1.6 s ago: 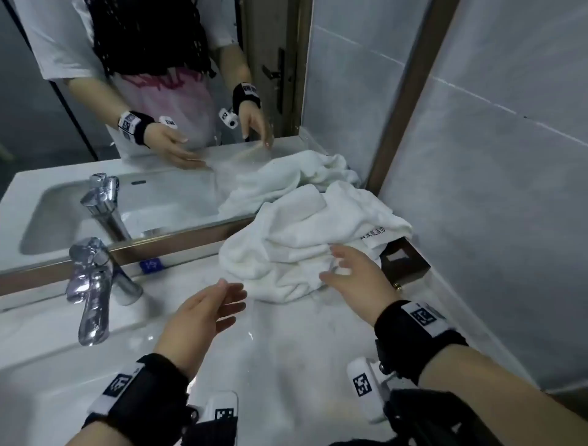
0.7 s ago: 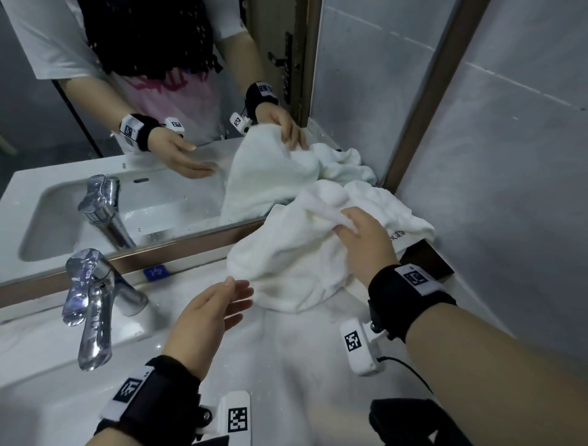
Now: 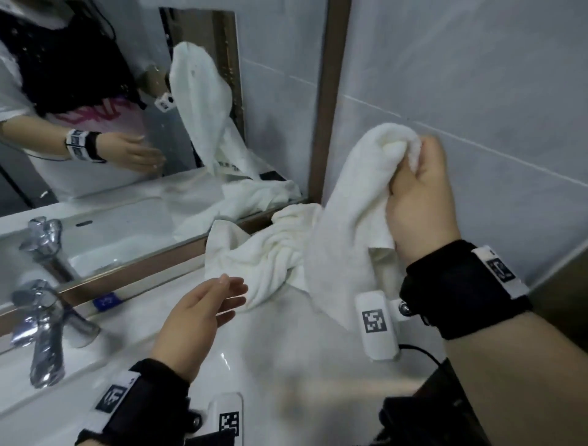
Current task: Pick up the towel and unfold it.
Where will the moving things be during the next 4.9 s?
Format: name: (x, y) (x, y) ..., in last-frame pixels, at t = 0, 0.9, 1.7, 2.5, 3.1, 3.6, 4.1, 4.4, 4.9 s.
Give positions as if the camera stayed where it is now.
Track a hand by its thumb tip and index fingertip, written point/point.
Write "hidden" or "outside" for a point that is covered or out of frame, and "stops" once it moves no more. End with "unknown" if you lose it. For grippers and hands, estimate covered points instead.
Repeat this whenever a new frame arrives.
white towel with red lettering: (354, 230) outside outside hidden outside outside outside outside outside
left hand: (222, 277)/(242, 282) outside outside unknown
right hand: (392, 149)/(396, 157) outside outside unknown

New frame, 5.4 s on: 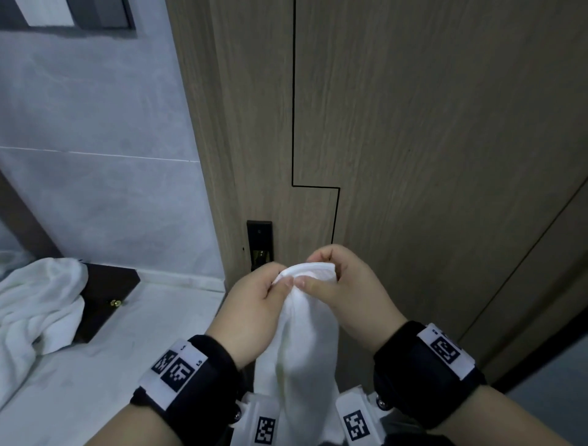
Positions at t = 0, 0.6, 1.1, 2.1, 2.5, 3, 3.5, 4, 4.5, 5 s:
white towel with red lettering: (301, 349) (293, 329) (303, 329) (275, 311) (280, 312) (296, 320) (289, 318) (287, 334) (263, 353) (245, 350)
left hand: (290, 273)/(295, 291) (245, 256)/(252, 270) (292, 277)/(296, 275) (237, 234)/(247, 236) (225, 265)/(233, 269) (287, 331)/(274, 307) (274, 320)/(262, 326) (232, 296)/(233, 302) (218, 288)/(220, 292) (200, 282)/(203, 289)
right hand: (297, 279)/(307, 269) (323, 272)/(334, 288) (312, 247)/(313, 258) (319, 267)/(325, 278) (316, 245)/(313, 239) (309, 240)/(302, 235) (304, 243)/(295, 239) (324, 259)/(318, 254) (330, 271)/(316, 272) (314, 289)/(280, 277)

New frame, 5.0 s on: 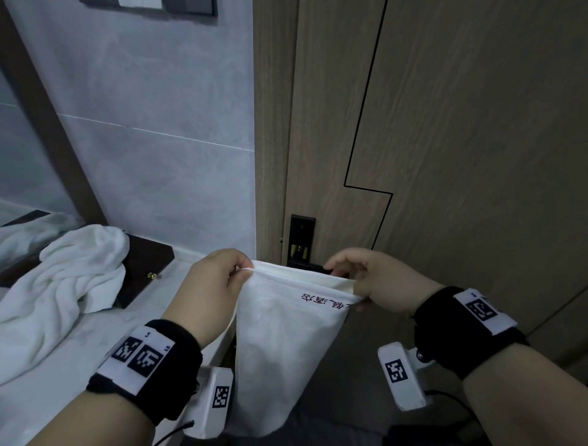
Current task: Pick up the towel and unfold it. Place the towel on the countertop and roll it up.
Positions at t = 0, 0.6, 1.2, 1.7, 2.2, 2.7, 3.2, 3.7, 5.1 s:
white towel with red lettering: (285, 340) (268, 325) (236, 320) (228, 316) (224, 333) (224, 356) (219, 377) (192, 407) (140, 409)
left hand: (248, 267)/(252, 275) (222, 255)/(227, 262) (198, 246)/(200, 253) (174, 251)/(174, 259) (154, 272)/(154, 272) (176, 314)/(148, 295) (141, 371)/(135, 366) (104, 399)/(99, 399) (57, 420)/(54, 420)
right hand: (356, 292)/(325, 274) (331, 272)/(314, 276) (290, 270)/(305, 273) (276, 251)/(284, 256) (260, 254)/(271, 258) (256, 268)/(261, 271) (226, 299)/(231, 290) (200, 331)/(200, 327) (147, 333)/(138, 336)

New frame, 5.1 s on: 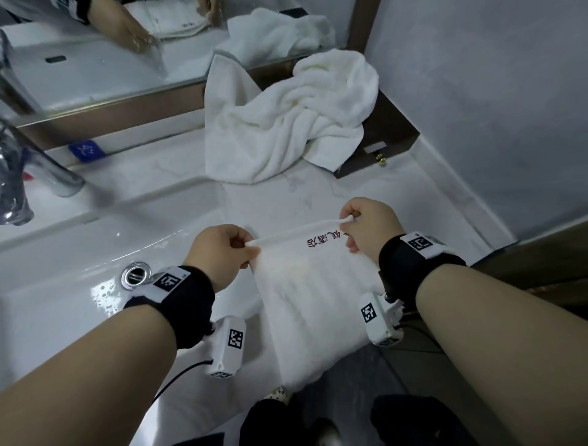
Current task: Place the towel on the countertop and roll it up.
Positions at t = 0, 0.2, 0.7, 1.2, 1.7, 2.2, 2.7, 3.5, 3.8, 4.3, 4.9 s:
white towel with red lettering: (314, 299) (312, 299) (314, 304) (322, 304) (322, 304) (323, 303) (326, 305) (336, 310) (340, 313) (330, 318) (326, 316)
left hand: (254, 250)/(253, 250) (252, 253)/(257, 250) (251, 257)/(260, 259) (268, 267)/(256, 274) (272, 260)/(255, 265) (268, 271)/(265, 267) (268, 264)/(268, 268) (272, 280)/(281, 284) (282, 289)/(285, 294) (257, 290)/(275, 282) (263, 288)/(268, 286)
right hand: (350, 226)/(343, 224) (354, 227)/(345, 225) (336, 225)/(350, 228) (336, 235)/(331, 229) (337, 235)/(335, 234) (336, 235)/(335, 235) (342, 236)/(339, 238) (361, 246)/(353, 254) (337, 248)/(367, 255) (329, 256)/(322, 248) (333, 256)/(329, 253)

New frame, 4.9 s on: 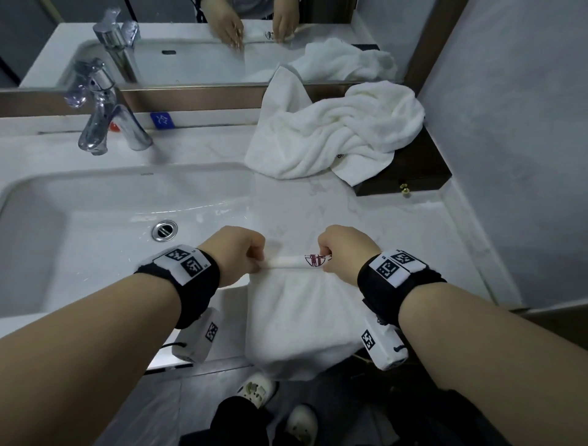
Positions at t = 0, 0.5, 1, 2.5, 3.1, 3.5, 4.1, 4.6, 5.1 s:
white towel with red lettering: (301, 311) (302, 312) (301, 310) (298, 312) (299, 319) (298, 323) (301, 328) (305, 315) (305, 314)
left hand: (255, 266)/(257, 263) (253, 265)/(260, 270) (254, 266)/(249, 262) (247, 277)/(253, 270) (258, 289)/(265, 292) (253, 286)/(260, 278) (258, 290)/(269, 285) (271, 266)/(275, 265) (277, 271)/(278, 278)
right hand: (326, 260)/(323, 256) (333, 263)/(332, 267) (333, 262)/(329, 264) (314, 266)/(323, 264) (317, 277)/(330, 277) (324, 278)/(333, 287) (327, 292)/(328, 279) (334, 268)/(334, 265) (347, 273)/(348, 283)

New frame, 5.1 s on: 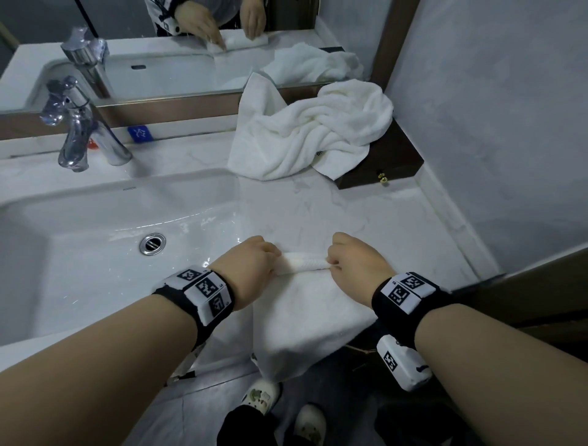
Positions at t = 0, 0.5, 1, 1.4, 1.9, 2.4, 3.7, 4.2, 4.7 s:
white towel with red lettering: (303, 305) (304, 306) (305, 310) (305, 316) (302, 322) (309, 320) (304, 283) (301, 288) (301, 290)
left hand: (272, 267)/(273, 274) (269, 264)/(279, 258) (267, 266)/(284, 264) (268, 276)/(284, 277) (286, 284)/(279, 285) (287, 295)/(282, 280) (277, 240)/(275, 231) (270, 251)/(276, 244) (260, 246)/(267, 248)
right hand: (338, 261)/(341, 270) (330, 257)/(323, 247) (334, 265)/(326, 258) (348, 277)/(338, 280) (328, 275)/(345, 289) (338, 290)/(332, 275) (334, 239)/(330, 234) (348, 249)/(331, 250) (328, 246)/(333, 255)

